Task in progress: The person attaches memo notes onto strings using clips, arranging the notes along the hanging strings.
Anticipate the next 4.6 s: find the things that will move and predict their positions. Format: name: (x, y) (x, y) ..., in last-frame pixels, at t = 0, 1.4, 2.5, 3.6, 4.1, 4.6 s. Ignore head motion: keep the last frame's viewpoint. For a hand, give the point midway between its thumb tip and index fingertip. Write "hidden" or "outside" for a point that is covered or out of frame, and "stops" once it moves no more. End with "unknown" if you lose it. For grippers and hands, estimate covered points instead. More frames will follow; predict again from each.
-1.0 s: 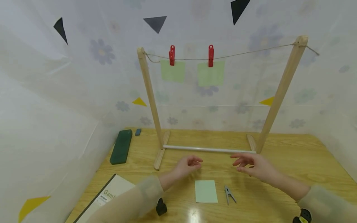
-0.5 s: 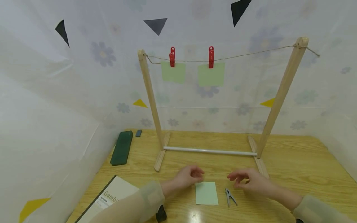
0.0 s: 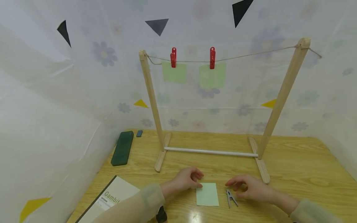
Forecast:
light green memo note: (208, 195) (207, 195) (210, 186) (219, 166) (226, 159) (229, 145)
gray clothespin clip: (230, 197) (232, 200) (233, 185) (249, 161) (259, 150) (269, 131)
left hand: (204, 182) (205, 189) (202, 185) (210, 168) (218, 161) (221, 150)
right hand: (232, 191) (232, 204) (234, 186) (250, 158) (261, 144) (273, 128)

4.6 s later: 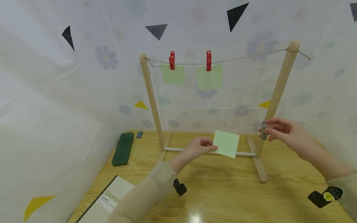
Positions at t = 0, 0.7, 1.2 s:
light green memo note: (226, 144) (231, 127) (241, 108)
gray clothespin clip: (264, 130) (275, 99) (277, 77)
left hand: (218, 148) (223, 132) (234, 114)
right hand: (267, 127) (280, 96) (283, 73)

